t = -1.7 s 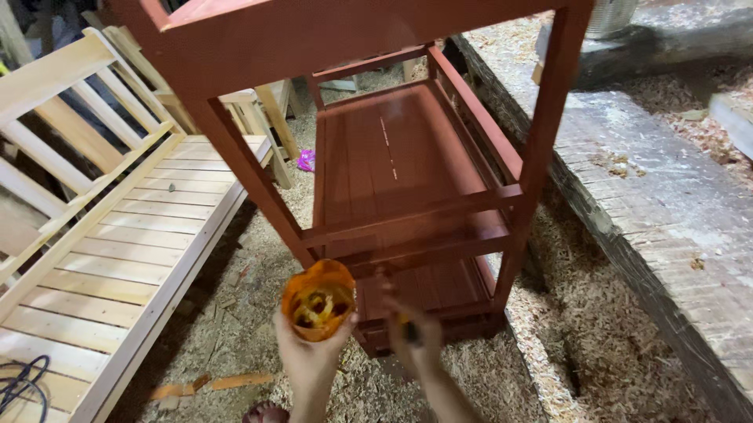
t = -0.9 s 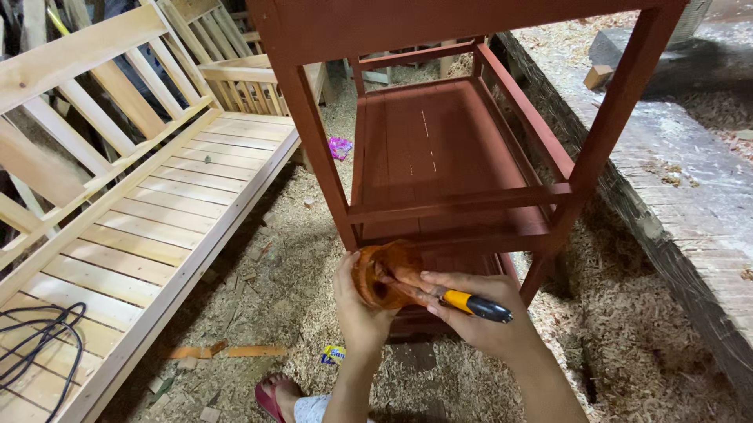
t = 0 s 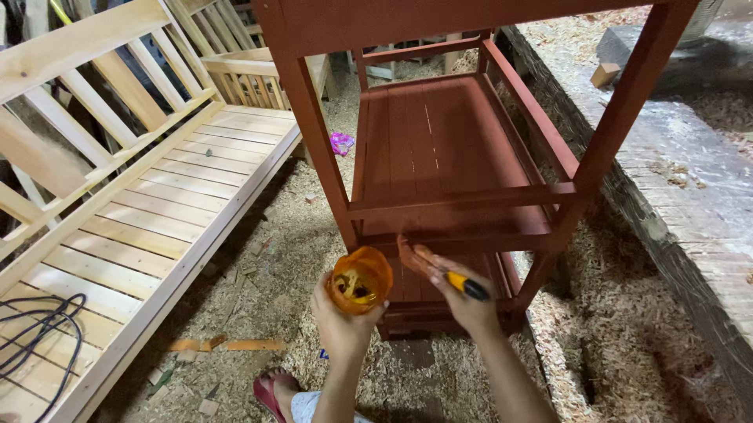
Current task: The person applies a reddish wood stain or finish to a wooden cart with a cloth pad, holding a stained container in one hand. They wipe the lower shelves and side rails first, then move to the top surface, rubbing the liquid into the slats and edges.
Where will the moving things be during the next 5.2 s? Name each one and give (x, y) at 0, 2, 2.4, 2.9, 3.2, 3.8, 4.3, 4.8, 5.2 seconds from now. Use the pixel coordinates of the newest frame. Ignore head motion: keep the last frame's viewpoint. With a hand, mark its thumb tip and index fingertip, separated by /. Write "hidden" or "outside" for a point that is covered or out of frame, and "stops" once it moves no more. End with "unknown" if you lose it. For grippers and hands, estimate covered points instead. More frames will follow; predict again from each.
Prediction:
orange stained plastic cup: (360, 281) (343, 276) (330, 273) (408, 273) (416, 270) (435, 263) (456, 292) (454, 295) (433, 289)
paintbrush with yellow and black handle: (441, 270) (502, 289) (398, 297) (574, 307) (576, 273) (671, 212) (533, 286) (522, 298) (522, 305)
left hand: (385, 304)/(326, 272) (373, 296)/(310, 270) (363, 292)/(301, 266) (434, 298)/(377, 255) (442, 296)/(385, 251) (461, 290)/(405, 245) (477, 320)/(421, 268) (475, 325)/(418, 269) (453, 315)/(397, 268)
right hand: (433, 275)/(435, 261) (506, 281)/(498, 269) (394, 301)/(387, 286) (572, 285)/(574, 280) (575, 258)/(578, 254) (660, 227)/(673, 217) (528, 300)/(509, 279) (539, 308)/(513, 295) (535, 332)/(514, 302)

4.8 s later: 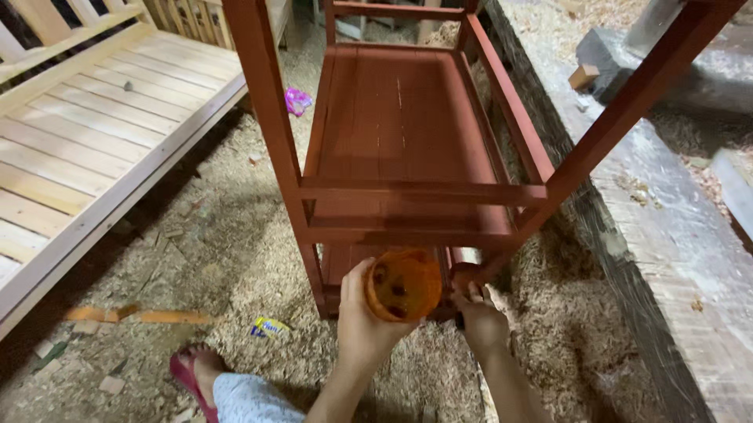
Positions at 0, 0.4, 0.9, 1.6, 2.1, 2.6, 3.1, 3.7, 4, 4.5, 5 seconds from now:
orange stained plastic cup: (404, 286) (382, 278) (276, 263) (256, 276) (260, 281) (259, 264) (259, 214) (261, 198) (264, 195) (259, 196) (245, 183)
paintbrush with yellow and black handle: (465, 288) (463, 294) (400, 276) (347, 280) (335, 293) (341, 263) (272, 56) (329, 57) (328, 172) (368, 100) (374, 93)
left hand: (421, 317)/(369, 254) (400, 306)/(347, 252) (312, 285)/(238, 256) (292, 294)/(229, 264) (297, 295)/(233, 271) (295, 278)/(234, 258) (298, 232)/(233, 201) (301, 214)/(228, 182) (304, 210)/(234, 167) (296, 214)/(227, 174) (296, 206)/(227, 171)
right hand: (479, 299)/(457, 284) (472, 320)/(456, 290) (407, 266)/(394, 253) (348, 278)/(341, 272) (333, 305)/(337, 288) (334, 272)/(331, 257) (299, 95)/(262, 70) (350, 85)/(318, 70) (342, 176)/(325, 159) (383, 91)/(376, 90) (374, 88)/(374, 88)

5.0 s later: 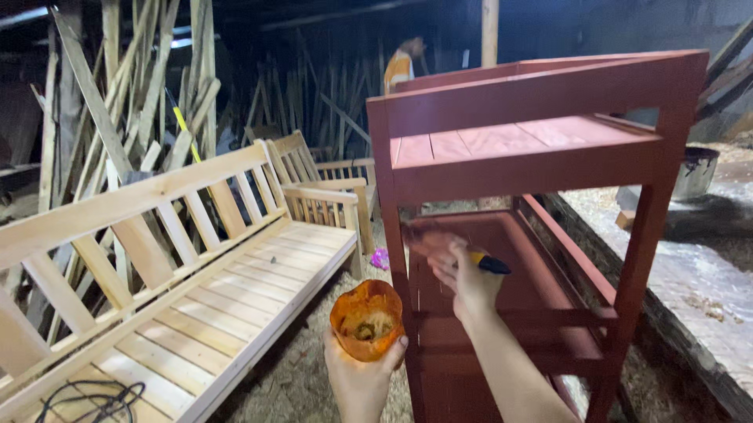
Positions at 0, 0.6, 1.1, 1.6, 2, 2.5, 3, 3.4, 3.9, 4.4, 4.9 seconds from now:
orange stained plastic cup: (367, 321) (396, 341) (428, 353) (428, 350) (456, 366) (455, 368) (449, 367) (462, 366) (429, 365) (437, 379) (396, 379)
paintbrush with yellow and black handle: (454, 249) (503, 317) (502, 349) (526, 352) (483, 362) (489, 365) (508, 358) (488, 368) (589, 331) (603, 332) (476, 328)
left hand: (404, 338)/(355, 313) (430, 361)/(380, 329) (461, 378)/(403, 334) (458, 382)/(402, 326) (479, 402)/(434, 333) (478, 407)/(431, 337) (473, 404)/(421, 337) (486, 403)/(435, 335) (451, 396)/(394, 347) (459, 410)/(400, 356) (422, 409)/(359, 364)
right hand: (453, 246)/(453, 246) (497, 311)/(500, 308) (514, 367)/(503, 336) (526, 357)/(527, 330) (472, 377)/(469, 351) (469, 375)/(472, 351) (490, 361)/(499, 346) (475, 379)/(474, 353) (580, 320)/(592, 324) (598, 321)/(612, 328) (475, 316)/(479, 325)

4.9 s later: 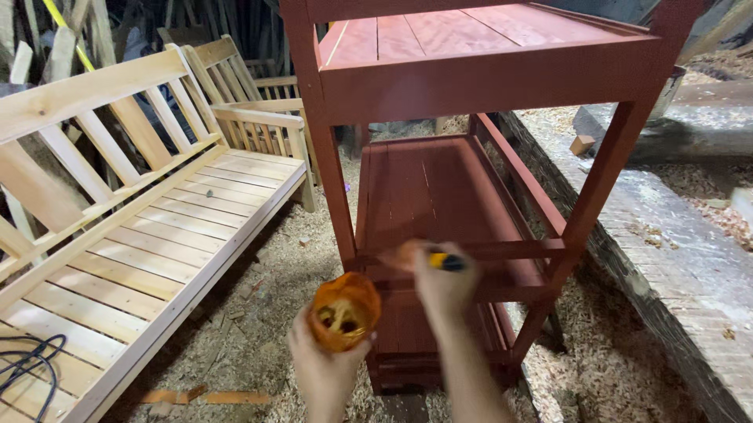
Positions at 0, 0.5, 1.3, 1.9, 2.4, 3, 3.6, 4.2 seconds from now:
orange stained plastic cup: (345, 313) (355, 308) (345, 315) (348, 308) (301, 318) (320, 314) (332, 304) (329, 267)
paintbrush with yellow and black handle: (426, 258) (504, 261) (411, 310) (561, 294) (383, 309) (370, 294) (589, 293) (418, 259)
left hand: (371, 337)/(306, 301) (381, 333)/(317, 298) (372, 337)/(305, 302) (374, 330)/(309, 300) (333, 339)/(261, 317) (346, 337)/(278, 311) (362, 326)/(292, 299) (359, 287)/(283, 259)
right hand: (425, 247)/(429, 255) (489, 250)/(495, 252) (413, 302)/(412, 287) (544, 291)/(550, 284) (377, 310)/(374, 295) (368, 304)/(366, 290) (571, 287)/(574, 284) (409, 260)/(411, 244)

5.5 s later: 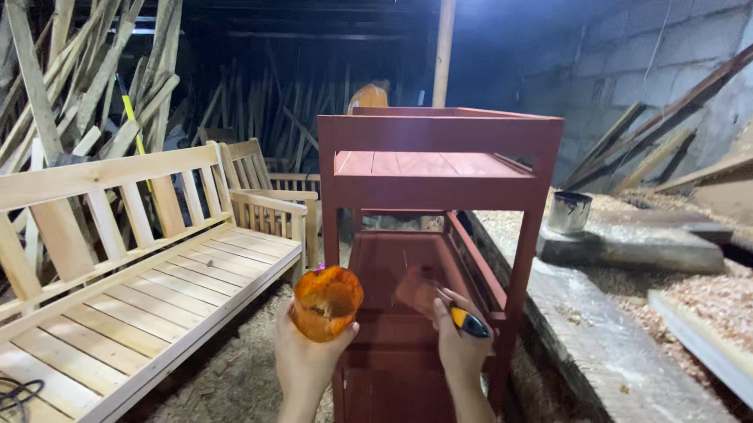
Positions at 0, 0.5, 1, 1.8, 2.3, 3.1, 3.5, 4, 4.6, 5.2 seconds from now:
orange stained plastic cup: (327, 303) (276, 337) (230, 314) (300, 239) (379, 167) (411, 179) (413, 179) (436, 184) (433, 164) (425, 148)
paintbrush with yellow and black handle: (442, 305) (359, 333) (304, 316) (305, 214) (392, 159) (401, 153) (404, 161) (433, 154) (480, 244) (396, 189)
left hand: (353, 328)/(299, 301) (300, 356)/(247, 329) (251, 326)/(225, 294) (304, 258)/(298, 221) (380, 181)/(381, 159) (403, 192)/(427, 158) (401, 194)/(430, 162) (418, 201)/(445, 172) (418, 176)/(435, 162) (414, 159)/(429, 147)
right hand: (443, 298)/(447, 288) (356, 330)/(362, 320) (298, 323)/(307, 310) (293, 213)/(307, 198) (405, 150)/(421, 150) (400, 154)/(409, 147) (400, 160)/(412, 155) (434, 148)/(441, 153) (482, 235)/(488, 245) (392, 196)/(399, 183)

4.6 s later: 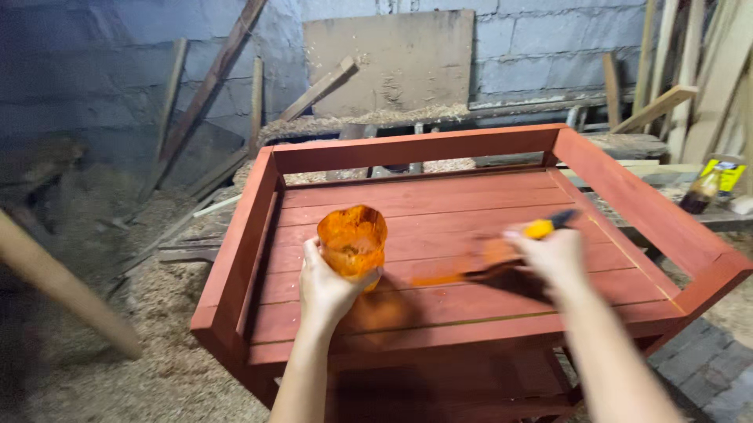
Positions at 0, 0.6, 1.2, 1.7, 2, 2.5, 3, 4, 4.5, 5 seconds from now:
orange stained plastic cup: (352, 243) (328, 239) (376, 252) (413, 247) (414, 242) (411, 244) (412, 242) (280, 257) (284, 281) (378, 273)
paintbrush with yellow and black handle: (520, 241) (413, 304) (474, 308) (531, 282) (604, 271) (621, 281) (613, 279) (369, 324) (458, 344) (541, 361)
left hand: (378, 270)/(324, 241) (361, 261)/(307, 235) (401, 277)/(350, 243) (436, 275)/(395, 238) (439, 271)/(397, 240) (435, 275)/(390, 240) (436, 274)/(392, 240) (319, 282)/(262, 260) (327, 300)/(263, 282) (405, 300)/(350, 260)
right hand: (511, 236)/(518, 236) (425, 314)/(409, 296) (495, 310)/(479, 287) (540, 289)/(526, 268) (597, 287)/(581, 263) (608, 304)/(600, 280) (604, 298)/(592, 272) (381, 337)/(360, 317) (467, 342)/(444, 323) (545, 376)/(525, 337)

